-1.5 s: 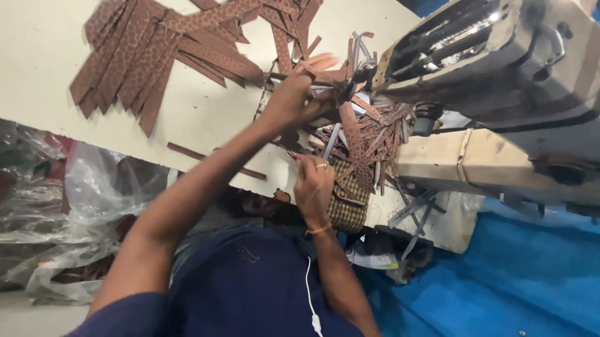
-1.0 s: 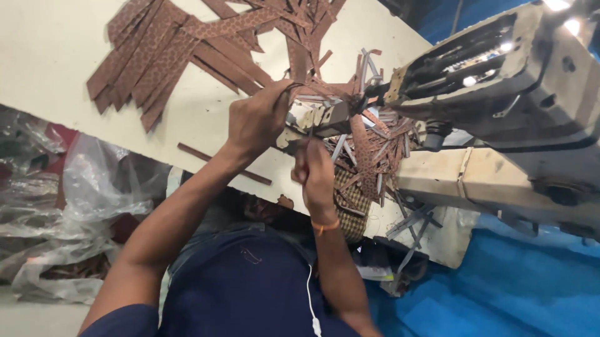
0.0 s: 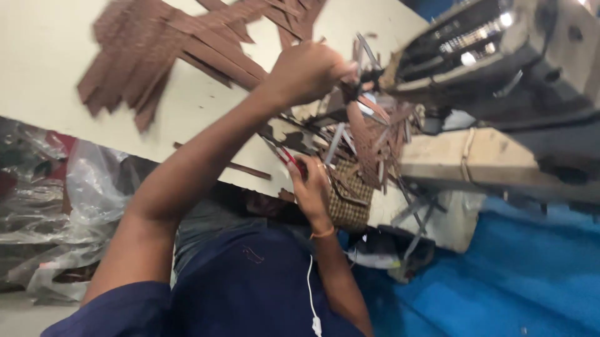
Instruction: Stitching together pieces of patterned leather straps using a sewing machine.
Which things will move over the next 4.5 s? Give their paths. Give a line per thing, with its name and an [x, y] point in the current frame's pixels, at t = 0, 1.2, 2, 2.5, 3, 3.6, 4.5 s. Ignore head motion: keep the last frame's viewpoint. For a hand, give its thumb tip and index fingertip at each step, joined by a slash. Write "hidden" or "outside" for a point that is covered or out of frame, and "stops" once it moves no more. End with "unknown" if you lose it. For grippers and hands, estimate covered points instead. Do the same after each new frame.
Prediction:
red thread snips: [284, 155] [305, 150] stops
V-shaped patterned leather strap: [354, 108] [348, 56] [309, 56] stops
V-shaped patterned leather strap: hidden hidden hidden [125, 5] [300, 131] [317, 179] [315, 154]
thin leather strip: hidden hidden hidden [386, 144] [336, 150] [321, 183] [350, 141]
left hand: [344, 58]/[337, 54] [344, 78]/[348, 77] [227, 51]/[226, 60] outside [286, 135]/[291, 114] [299, 169]/[312, 156] [306, 155]/[315, 147]

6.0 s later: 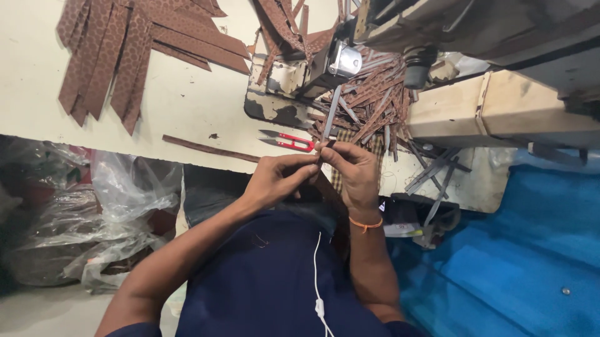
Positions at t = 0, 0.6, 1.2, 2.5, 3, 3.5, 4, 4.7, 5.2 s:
red thread snips: [289, 141] [289, 141] [289, 141] [289, 141] [286, 143] [277, 106] [285, 137] [274, 120] [274, 120]
V-shaped patterned leather strap: [317, 174] [320, 173] [335, 96] [328, 78] [331, 71] [334, 65] [327, 51] [314, 28] [327, 29]
thin leather strip: [322, 150] [322, 149] [319, 133] [347, 66] [349, 61] [354, 58] hidden hidden hidden
left hand: [313, 171]/[321, 158] [318, 173]/[309, 162] [334, 92]/[318, 71] [328, 94]/[315, 51] [293, 65]/[294, 55] [245, 72]/[244, 68] [319, 73]/[331, 67] [318, 75]/[318, 39] [329, 45]/[336, 60]
right hand: [327, 152]/[325, 144] [328, 140]/[341, 137] [332, 115]/[342, 74] [310, 150]/[315, 136] [303, 139]/[297, 139] [303, 100]/[288, 111] [282, 136]/[289, 126] outside outside

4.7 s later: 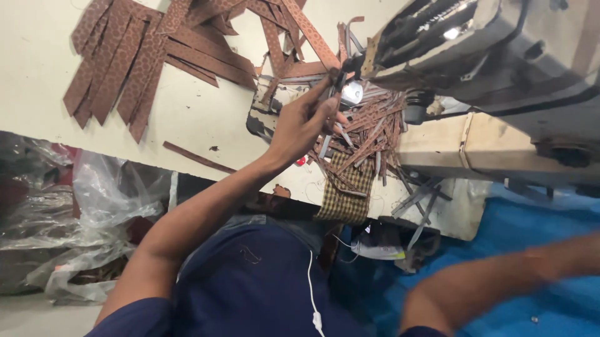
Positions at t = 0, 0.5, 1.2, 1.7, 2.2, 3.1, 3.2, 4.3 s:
V-shaped patterned leather strap: [330, 64] [342, 66] [315, 57] stops
V-shaped patterned leather strap: hidden hidden hidden [147, 12] [94, 15] [293, 157] [293, 156] [318, 153]
thin leather strip: hidden hidden hidden [388, 117] [390, 127] [347, 149] [345, 148] [306, 153]
left hand: [330, 104]/[331, 73] [343, 79]/[346, 93] [273, 95]/[276, 103] [171, 20]/[155, 11] [95, 2]/[107, 14] [278, 148]/[283, 143] [273, 148]/[279, 142] [306, 145]/[308, 143]
right hand: [582, 189]/[596, 179] outside [366, 127]/[377, 131] [381, 124]/[388, 119] [388, 125]/[393, 122] [376, 146]/[371, 142] [362, 144]/[362, 143] [303, 180]/[301, 173]

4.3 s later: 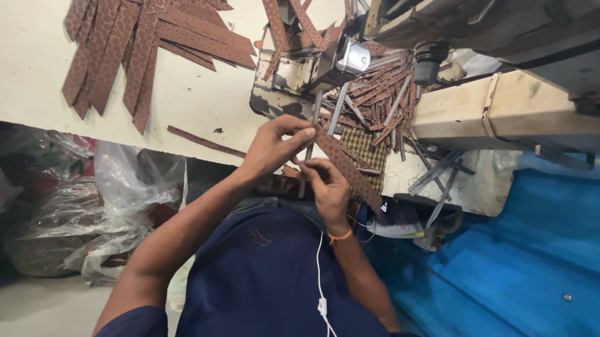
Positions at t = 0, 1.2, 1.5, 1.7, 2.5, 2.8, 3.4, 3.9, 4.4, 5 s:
red thread snips: [293, 130] [293, 130] [293, 130] [293, 130] [293, 130] [293, 130] [293, 130] [284, 129] [302, 134] [296, 105]
V-shaped patterned leather strap: [323, 140] [324, 171] [326, 173] [327, 172] [339, 82] [340, 81] [345, 62] [333, 70] [337, 69] [341, 66]
thin leather strip: [311, 140] [327, 145] [327, 145] [327, 145] [318, 98] [314, 102] [324, 93] [351, 63] [354, 63] [360, 64]
left hand: [310, 133]/[313, 130] [318, 170]/[317, 152] [319, 172]/[313, 162] [318, 172]/[312, 163] [333, 72]/[322, 58] [331, 69]/[323, 56] [328, 68]/[326, 35] [304, 68]/[298, 44] [277, 58]/[277, 47] [254, 49]/[254, 39]
right hand: [309, 169]/[307, 162] [331, 147]/[343, 144] [334, 143]/[347, 141] [333, 141]/[347, 140] [329, 95]/[342, 60] [328, 92]/[341, 60] [345, 97]/[362, 74] [282, 144]/[287, 128] [315, 124]/[302, 130] [310, 98]/[290, 110]

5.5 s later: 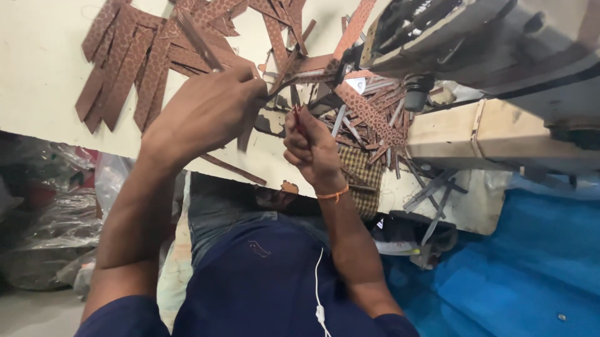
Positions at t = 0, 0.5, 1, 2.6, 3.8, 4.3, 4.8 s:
red thread snips: [296, 107] [290, 117] [295, 140] stops
V-shaped patterned leather strap: [342, 86] [342, 86] [333, 84] [282, 27] [298, 52] stops
V-shaped patterned leather strap: hidden hidden hidden hidden [113, 1] [210, 103] [273, 148]
left hand: [255, 99]/[255, 94] [238, 87]/[237, 87] [318, 89]/[327, 86] [299, 33]/[301, 49] [102, 40]/[96, 25] [199, 99]/[211, 94] [264, 146]/[273, 138]
right hand: [312, 113]/[293, 128] [302, 127]/[287, 139] [326, 125]/[334, 106] unknown

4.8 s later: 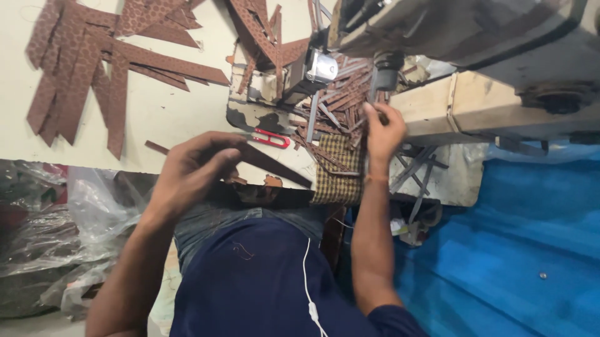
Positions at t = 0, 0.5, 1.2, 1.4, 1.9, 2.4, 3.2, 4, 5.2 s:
V-shaped patterned leather strap: [244, 152] [305, 155] [300, 152] [305, 169] [305, 177] [302, 176] [299, 166] [300, 88] [297, 77]
thin leather strip: [369, 117] [307, 131] [295, 134] [304, 149] [305, 149] [304, 146] [299, 136] [282, 116] [318, 78]
left hand: [234, 151]/[243, 141] [296, 150]/[301, 131] [288, 146]/[292, 137] [295, 166]/[302, 159] [298, 174]/[302, 174] [294, 170]/[288, 168] [291, 161]/[283, 147] [293, 84]/[286, 73] [286, 104]/[285, 70]
right hand: [363, 109]/[372, 108] [311, 159]/[301, 150] [306, 173]/[301, 164] [307, 153]/[305, 146] [309, 152]/[307, 147] [306, 149]/[318, 139] [296, 175]/[305, 151] [296, 107]/[305, 74] [252, 156]/[256, 138]

